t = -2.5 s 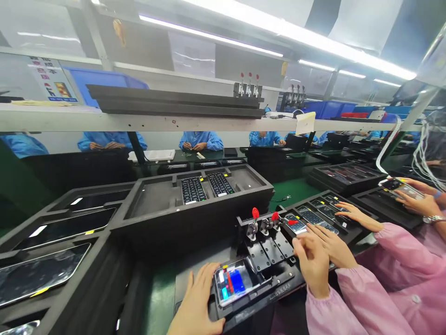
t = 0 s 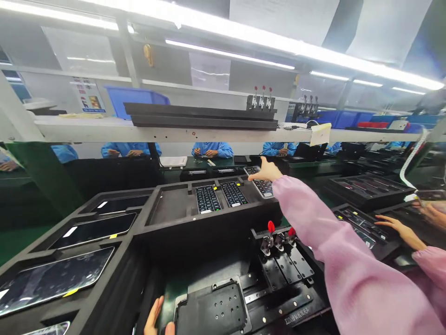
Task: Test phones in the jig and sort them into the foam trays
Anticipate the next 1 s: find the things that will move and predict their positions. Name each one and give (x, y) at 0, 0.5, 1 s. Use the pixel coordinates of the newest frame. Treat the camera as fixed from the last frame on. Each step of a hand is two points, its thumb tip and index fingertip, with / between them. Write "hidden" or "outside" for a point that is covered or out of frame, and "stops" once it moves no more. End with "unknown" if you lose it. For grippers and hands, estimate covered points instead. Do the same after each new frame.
smartphone with yellow tag: (261, 182) (256, 188) (274, 185)
right hand: (250, 179)/(264, 158) (248, 184)/(258, 166) (367, 255)/(340, 249)

